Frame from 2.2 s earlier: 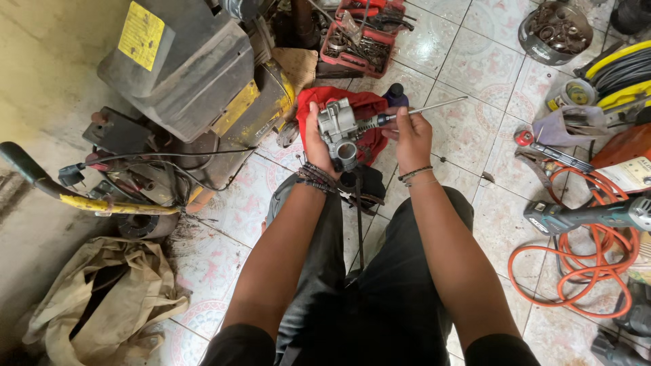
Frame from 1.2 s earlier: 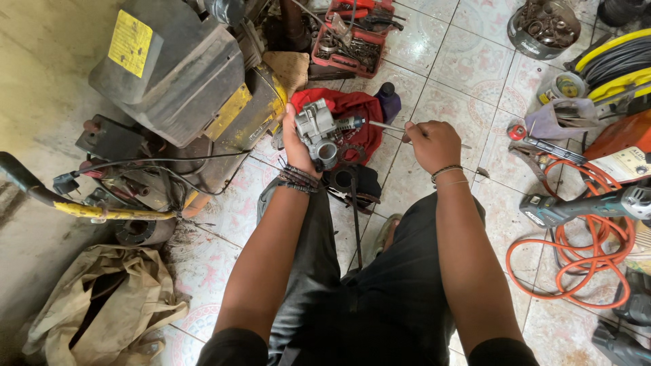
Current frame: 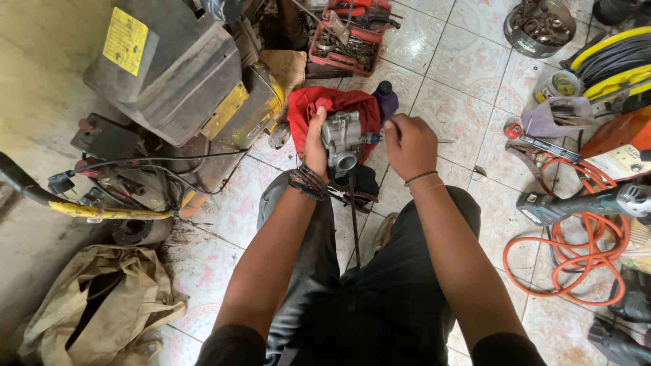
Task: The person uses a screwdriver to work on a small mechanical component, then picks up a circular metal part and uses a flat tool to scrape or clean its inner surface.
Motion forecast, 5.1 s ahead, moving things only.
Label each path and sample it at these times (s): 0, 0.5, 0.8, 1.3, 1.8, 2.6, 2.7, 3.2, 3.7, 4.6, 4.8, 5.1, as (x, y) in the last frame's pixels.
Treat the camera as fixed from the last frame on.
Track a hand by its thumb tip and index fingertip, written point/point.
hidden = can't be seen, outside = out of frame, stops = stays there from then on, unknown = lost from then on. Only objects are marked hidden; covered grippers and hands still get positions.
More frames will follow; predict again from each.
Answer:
silver metal carburetor: (343, 137) (328, 130) (340, 137) (343, 118) (313, 123) (290, 120) (292, 122) (297, 128) (302, 138) (305, 154) (305, 158) (292, 176)
long screwdriver with blue-grey handle: (392, 138) (386, 123) (399, 114) (442, 90) (386, 120) (376, 137) (375, 137) (373, 140) (369, 140) (376, 140) (374, 143) (364, 155)
left hand: (323, 106)/(343, 115) (302, 107)/(327, 113) (318, 105)/(341, 113) (341, 99)/(330, 98) (323, 139)/(291, 118) (303, 136)/(289, 105) (307, 139)/(293, 106) (308, 146)/(299, 116) (309, 154)/(303, 126) (319, 155)/(308, 138) (318, 156)/(310, 140) (316, 161)/(304, 158)
right hand: (391, 120)/(388, 131) (358, 136)/(364, 119) (372, 117)/(369, 113) (414, 106)/(416, 105) (399, 137)/(395, 131) (399, 145)/(394, 132) (398, 145)/(392, 132) (396, 149)/(388, 135) (397, 144)/(383, 132) (419, 115)/(418, 105) (416, 118)/(415, 110) (401, 129)/(401, 130)

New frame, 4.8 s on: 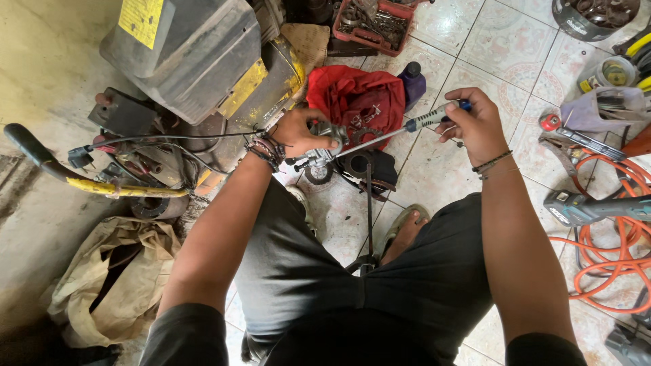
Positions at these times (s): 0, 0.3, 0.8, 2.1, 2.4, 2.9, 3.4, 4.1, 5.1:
silver metal carburetor: (324, 143) (310, 162) stops
long screwdriver with blue-grey handle: (400, 130) (387, 143) (382, 156) (383, 158) (382, 156) (381, 159) stops
left hand: (339, 142)/(330, 125) (337, 148)/(324, 143) (334, 158)/(325, 152) (329, 150)/(321, 147) (328, 151)/(321, 149) (330, 149)/(322, 146) (328, 149)/(318, 149) stops
right hand: (449, 106)/(449, 97) (431, 117)/(430, 118) (424, 136)/(425, 145) (421, 138)/(428, 160) (424, 147)/(423, 146) (419, 137)/(418, 152) (420, 149)/(428, 159) (419, 153)/(425, 159) (418, 160)/(422, 154)

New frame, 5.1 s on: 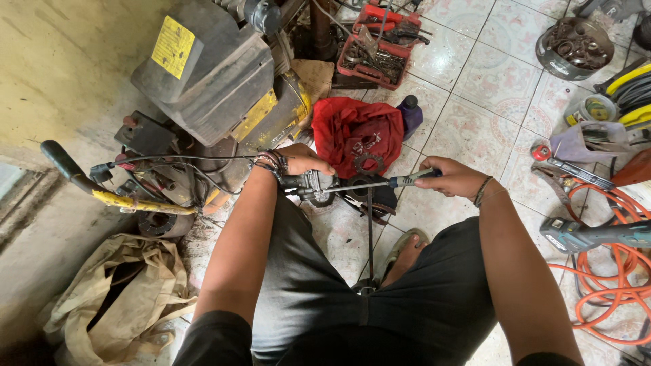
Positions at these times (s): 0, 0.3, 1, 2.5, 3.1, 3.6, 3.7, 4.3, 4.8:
right hand: (416, 183)/(420, 178) (417, 176)/(422, 185) (416, 177)/(419, 186) (412, 183)/(412, 185) (406, 183)/(409, 180) (408, 183)/(410, 185) (408, 184)/(411, 186) (402, 184)/(404, 179) (400, 187)/(402, 187)

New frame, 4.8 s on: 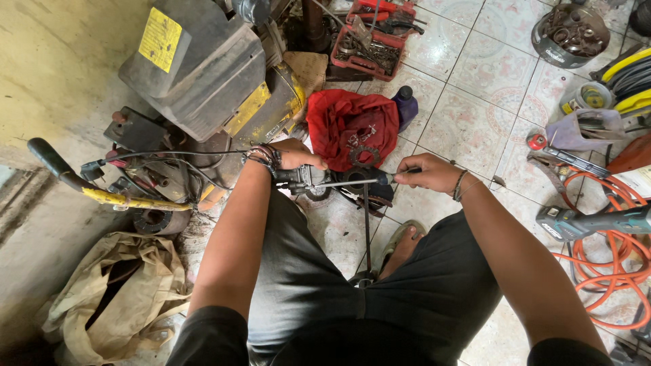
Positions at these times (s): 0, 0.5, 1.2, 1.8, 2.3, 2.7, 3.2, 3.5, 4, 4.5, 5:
silver metal carburetor: (309, 178) (309, 178) (307, 179) (323, 138) (327, 143) stops
long screwdriver with blue-grey handle: (369, 181) (369, 182) (367, 179) (399, 137) (390, 137) stops
left hand: (324, 167)/(310, 168) (324, 168)/(309, 168) (326, 167)/(310, 165) (328, 159)/(321, 122) (331, 162)/(325, 124) (331, 164)/(326, 126) (329, 164)/(323, 128) stops
right hand: (395, 178)/(397, 179) (395, 178)/(400, 182) (394, 175)/(398, 177) (428, 144)/(432, 139) (417, 144)/(424, 136) (417, 146)/(423, 136) (421, 146)/(428, 127) (427, 130)/(432, 123) (426, 137)/(430, 121) (430, 140)/(433, 124) (423, 144)/(426, 129)

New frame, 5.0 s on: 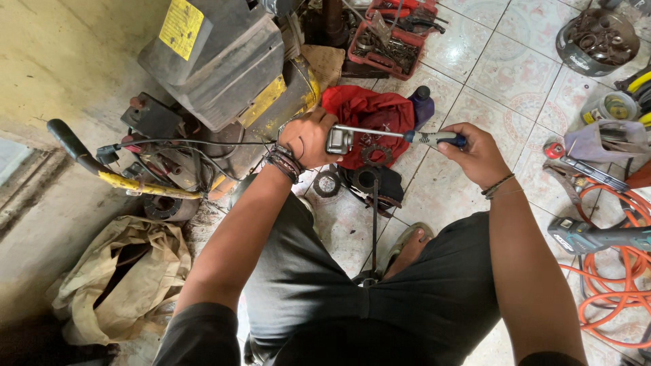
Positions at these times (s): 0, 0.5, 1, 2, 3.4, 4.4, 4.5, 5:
left hand: (338, 160)/(334, 125) (340, 160)/(337, 126) (340, 166)/(337, 130) (343, 166)/(339, 134) (344, 172)/(342, 140) stops
right hand: (440, 145)/(444, 130) (445, 141)/(447, 124) (451, 133)/(448, 148) (445, 142)/(451, 134) (437, 144)/(445, 138) (439, 141)/(442, 146) stops

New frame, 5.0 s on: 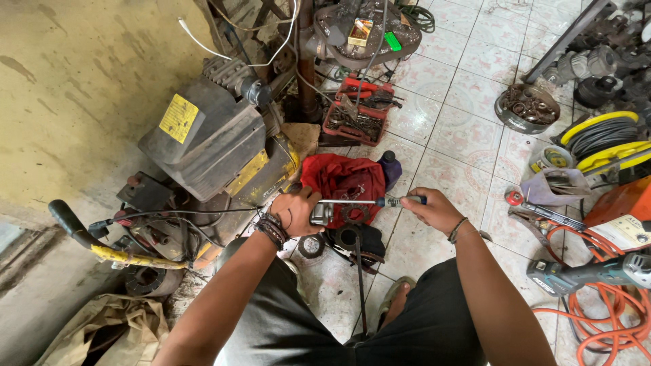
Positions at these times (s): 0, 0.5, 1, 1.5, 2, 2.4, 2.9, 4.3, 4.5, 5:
right hand: (403, 200)/(407, 205) (402, 201)/(407, 202) (403, 200)/(408, 203) (405, 200)/(410, 208) (397, 212)/(410, 203) (397, 209)/(402, 202) (392, 220)/(402, 214) (391, 225)/(399, 224) stops

